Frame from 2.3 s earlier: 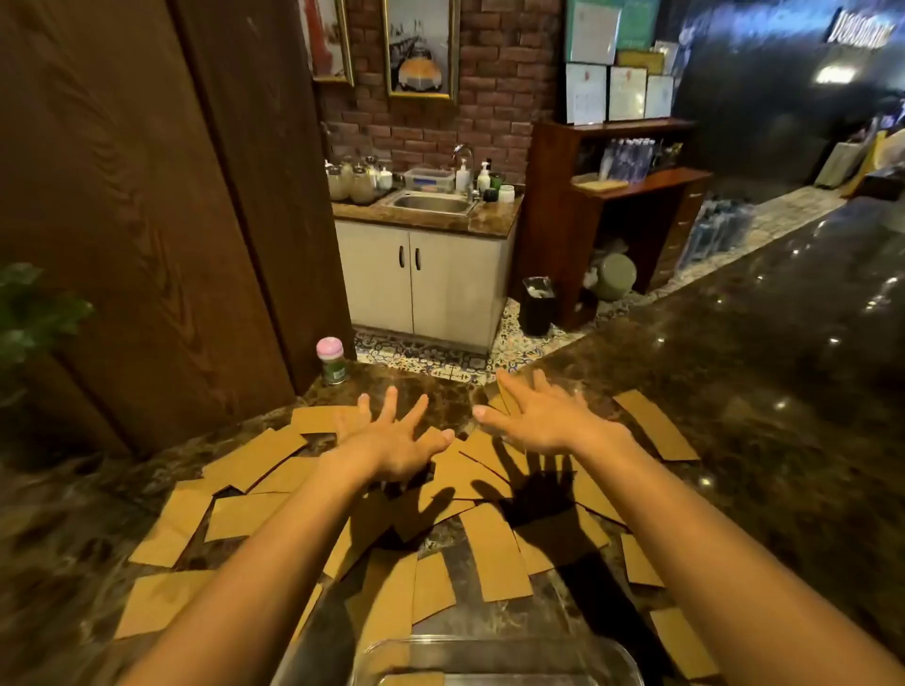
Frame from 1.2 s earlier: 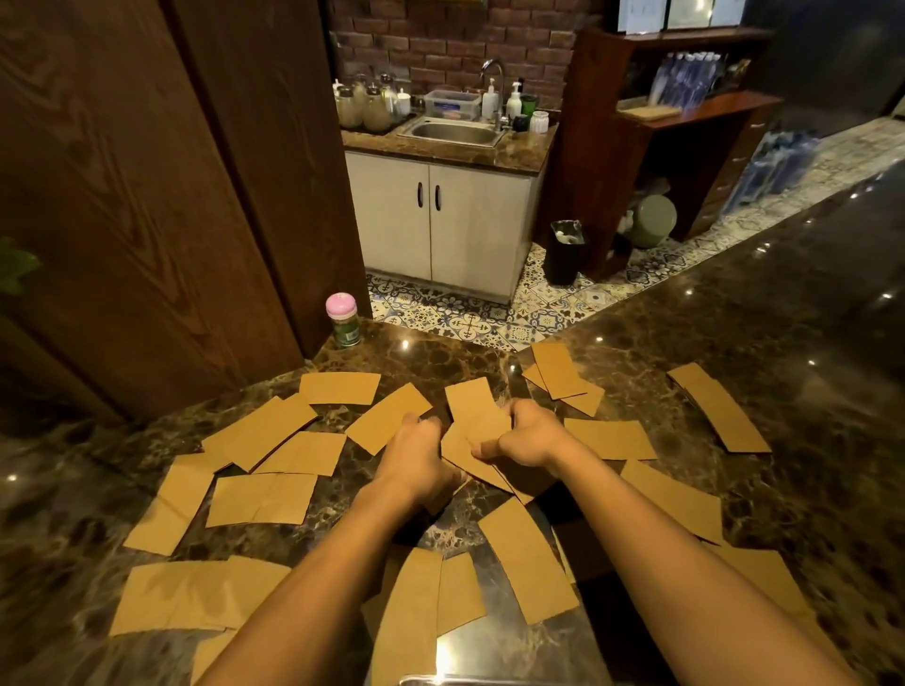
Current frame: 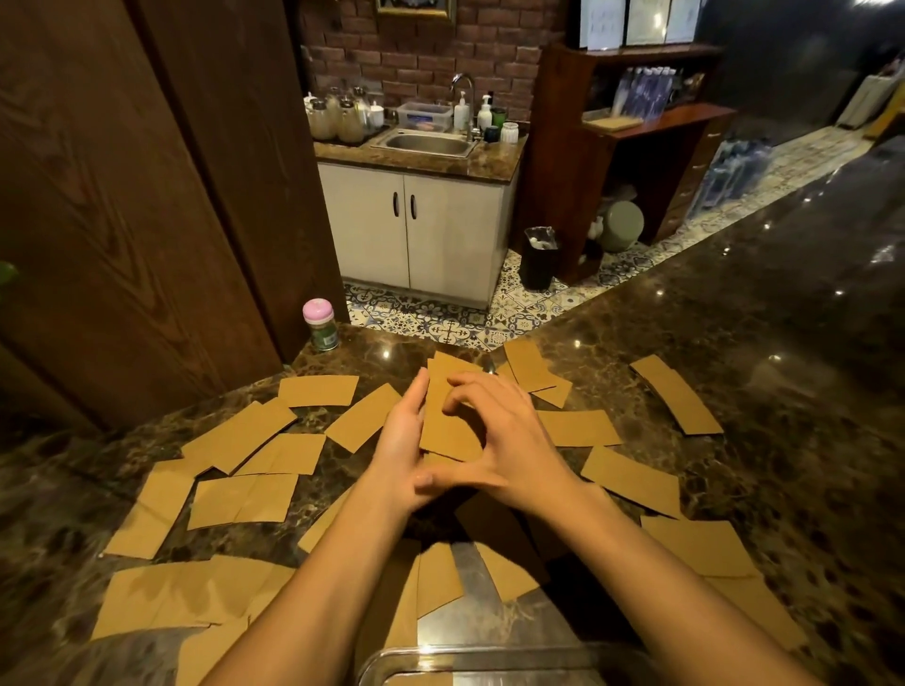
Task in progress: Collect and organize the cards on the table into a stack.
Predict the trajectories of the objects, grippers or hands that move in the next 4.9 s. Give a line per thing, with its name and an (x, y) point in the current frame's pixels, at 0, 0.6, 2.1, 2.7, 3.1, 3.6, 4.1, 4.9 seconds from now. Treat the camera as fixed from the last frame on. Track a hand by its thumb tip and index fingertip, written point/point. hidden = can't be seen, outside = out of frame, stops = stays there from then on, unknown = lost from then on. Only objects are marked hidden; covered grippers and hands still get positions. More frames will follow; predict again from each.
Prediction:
stack of brown cardboard cards: (450, 413) (481, 476) (531, 554) (526, 555) (541, 565) (509, 579) (510, 600) (509, 605)
left hand: (431, 364)/(472, 386) (473, 430)/(500, 413) (544, 595)/(516, 512) (523, 546)/(510, 496) (533, 555)/(511, 502) (518, 586)/(514, 525) (514, 648)/(483, 550) (487, 596)/(464, 529)
right hand: (415, 481)/(441, 412) (459, 575)/(481, 449) (570, 529)/(605, 467) (567, 556)/(555, 479) (585, 527)/(563, 480) (627, 646)/(533, 624) (577, 510)/(562, 506) (572, 569)/(542, 533)

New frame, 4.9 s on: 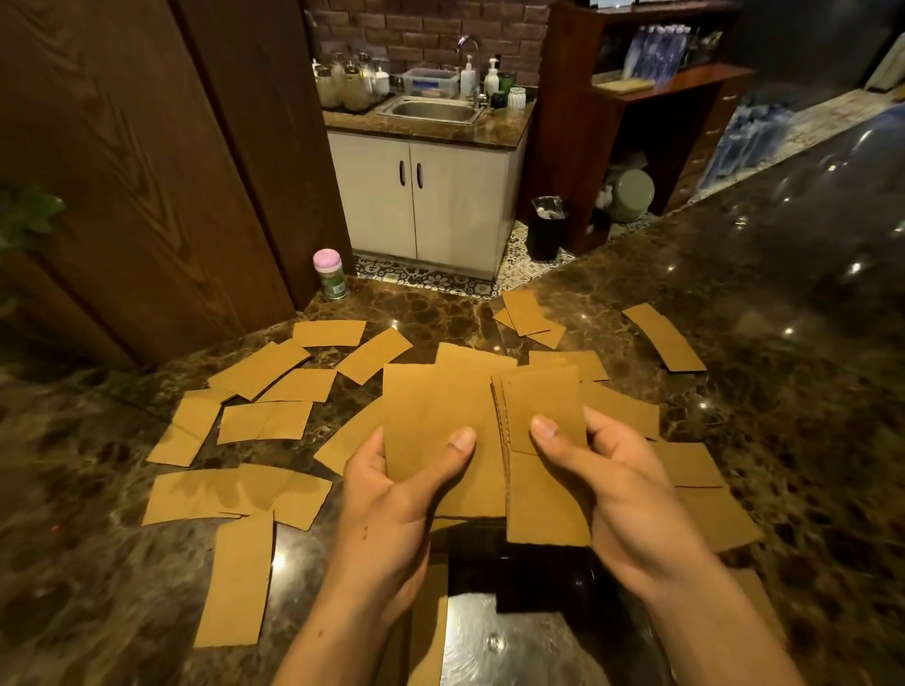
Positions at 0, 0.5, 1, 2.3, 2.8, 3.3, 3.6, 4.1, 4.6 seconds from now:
stack of brown cardboard cards: (484, 446) (461, 452) (488, 435) (501, 428) (471, 427) (480, 468) (479, 481) (484, 479) (554, 584)
left hand: (468, 445)/(452, 404) (446, 408)/(482, 425) (501, 474)/(498, 430) (493, 408)/(457, 352) (480, 426)/(525, 425) (437, 392)/(526, 390) (441, 381)/(509, 376) (459, 383)/(516, 380) (357, 563)/(360, 516)
right hand: (538, 427)/(515, 404) (558, 406)/(542, 371) (562, 446)/(534, 448) (521, 406)/(495, 383) (476, 433)/(491, 346) (447, 606)/(478, 441) (468, 630)/(478, 463) (483, 604)/(494, 449) outside/(511, 532)

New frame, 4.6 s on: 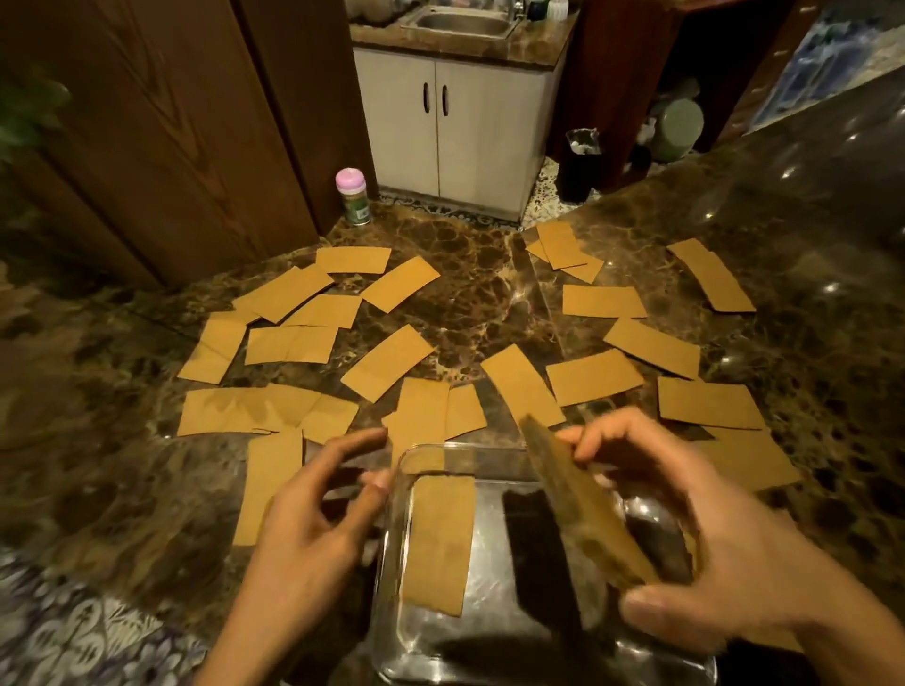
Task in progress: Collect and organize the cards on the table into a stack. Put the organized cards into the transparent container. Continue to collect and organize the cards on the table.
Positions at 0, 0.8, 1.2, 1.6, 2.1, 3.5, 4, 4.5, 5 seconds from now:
stack of brown cardboard cards: (587, 509) (434, 541) (435, 541) (443, 534) stops
thick stack of brown cardboard cards: hidden hidden hidden (275, 462) (276, 414) (301, 406) (480, 360) (473, 339) (491, 351)
left hand: (391, 475)/(394, 431) (396, 532)/(405, 482) (376, 507)/(388, 477) (303, 481)/(239, 454) (300, 445)/(267, 384) (302, 437)/(296, 375) (438, 342)/(416, 293) (432, 282)/(501, 296) (477, 285)/(534, 277)
right hand: (609, 639)/(556, 450) (440, 617)/(432, 510) (406, 620)/(423, 510) (375, 419)/(457, 369) (426, 388)/(425, 335) (505, 393)/(529, 382) (495, 357)/(489, 349) (459, 315)/(472, 298) (462, 464)/(504, 352)

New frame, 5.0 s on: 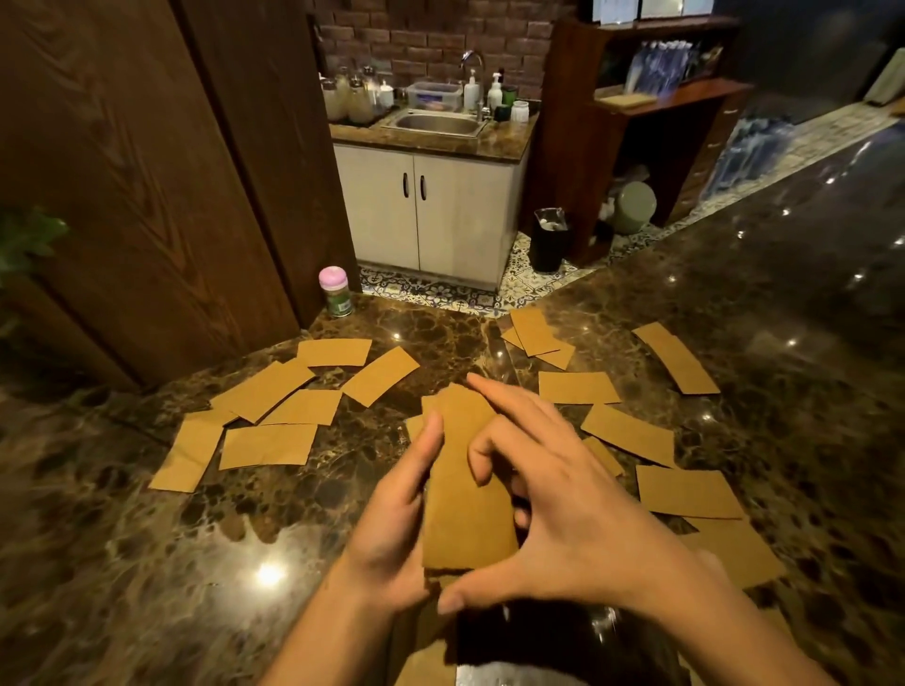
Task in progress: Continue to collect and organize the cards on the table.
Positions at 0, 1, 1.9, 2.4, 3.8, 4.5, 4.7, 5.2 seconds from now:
thick stack of brown cardboard cards: (467, 478) (504, 486) (485, 470) (466, 459) (524, 474) (523, 469) (496, 472) (525, 480)
left hand: (451, 410)/(505, 397) (528, 515)/(519, 459) (506, 487)/(509, 453) (494, 502)/(481, 449) (533, 483)/(531, 465) (518, 507)/(506, 470) (494, 492)/(473, 449) (492, 478)/(479, 443)
right hand: (441, 608)/(478, 482) (543, 458)/(547, 411) (520, 576)/(510, 507) (545, 505)/(553, 464) (545, 455)/(526, 495) (602, 457)/(594, 391) (566, 505)/(556, 435) (601, 456)/(570, 428)

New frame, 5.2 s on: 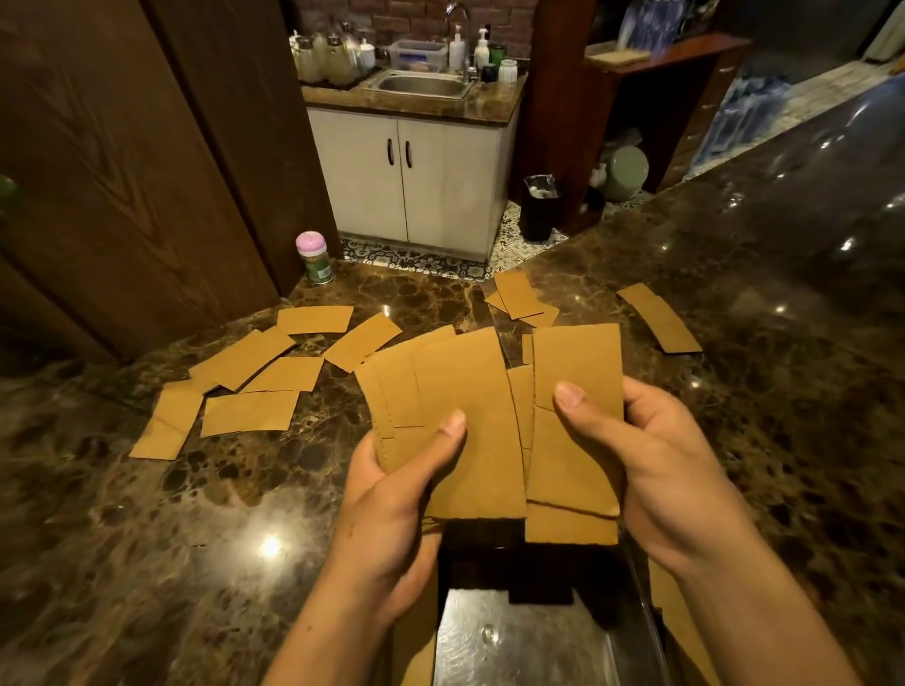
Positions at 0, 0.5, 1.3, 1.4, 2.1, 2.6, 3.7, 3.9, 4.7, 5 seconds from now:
thick stack of brown cardboard cards: (495, 427) (511, 417) (516, 422) (513, 422) (498, 430) (496, 436) (492, 423) (504, 431) (512, 426) (552, 416)
left hand: (461, 425)/(451, 394) (484, 431)/(470, 400) (496, 477)/(496, 434) (497, 461)/(469, 414) (463, 420)/(450, 385) (477, 424)/(485, 397) (452, 423)/(435, 385) (487, 432)/(470, 406) (482, 428)/(483, 393) (503, 463)/(494, 419)
right hand: (570, 401)/(541, 376) (566, 384)/(554, 362) (555, 359)/(541, 353) (571, 361)/(550, 356) (532, 411)/(511, 382) (533, 426)/(507, 389) (554, 414)/(526, 382) (550, 420)/(518, 392) (549, 404)/(525, 363) (557, 369)/(530, 350)

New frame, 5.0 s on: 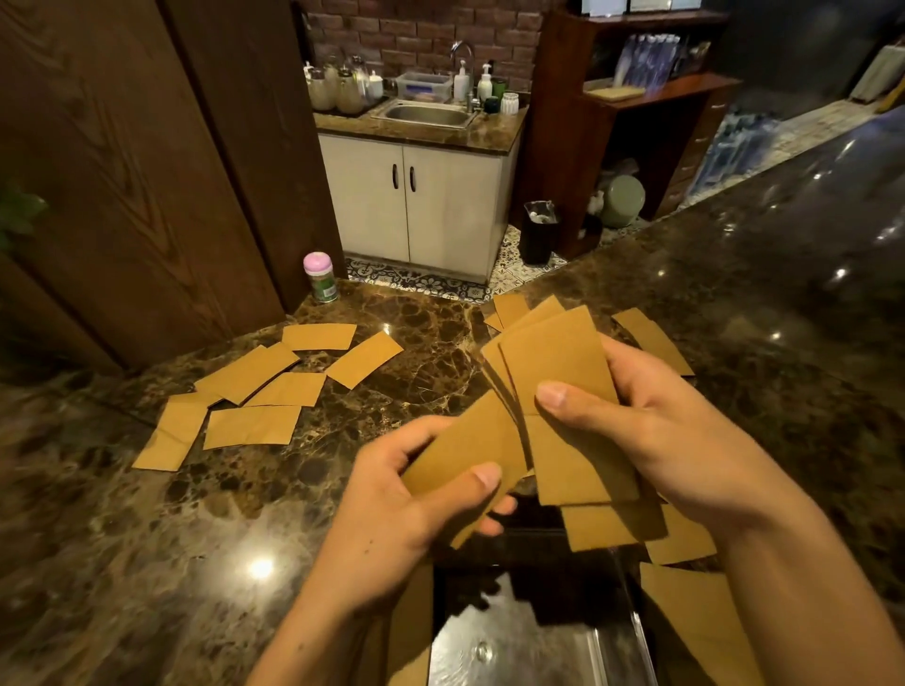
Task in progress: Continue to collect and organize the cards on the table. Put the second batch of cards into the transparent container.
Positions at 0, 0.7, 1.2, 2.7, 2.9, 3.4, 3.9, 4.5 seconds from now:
stack of brown cardboard cards: (407, 629) (407, 629) (407, 629) (407, 629) (407, 629) (407, 629) (407, 629) (380, 666)
thick stack of brown cardboard cards: (544, 431) (491, 490) (486, 511) (497, 556) (497, 564) (476, 669) (476, 681) (457, 655)
left hand: (498, 475)/(491, 434) (421, 393)/(437, 365) (481, 407)/(486, 368) (552, 505)/(547, 391) (531, 511)/(541, 413) (483, 584)/(499, 495) outside/(409, 654) outside/(412, 670)
right hand: (549, 387)/(524, 368) (509, 467)/(482, 425) (485, 471)/(462, 412) outside/(508, 518) outside/(494, 518) outside/(486, 654) outside/(445, 613) outside/(435, 607)

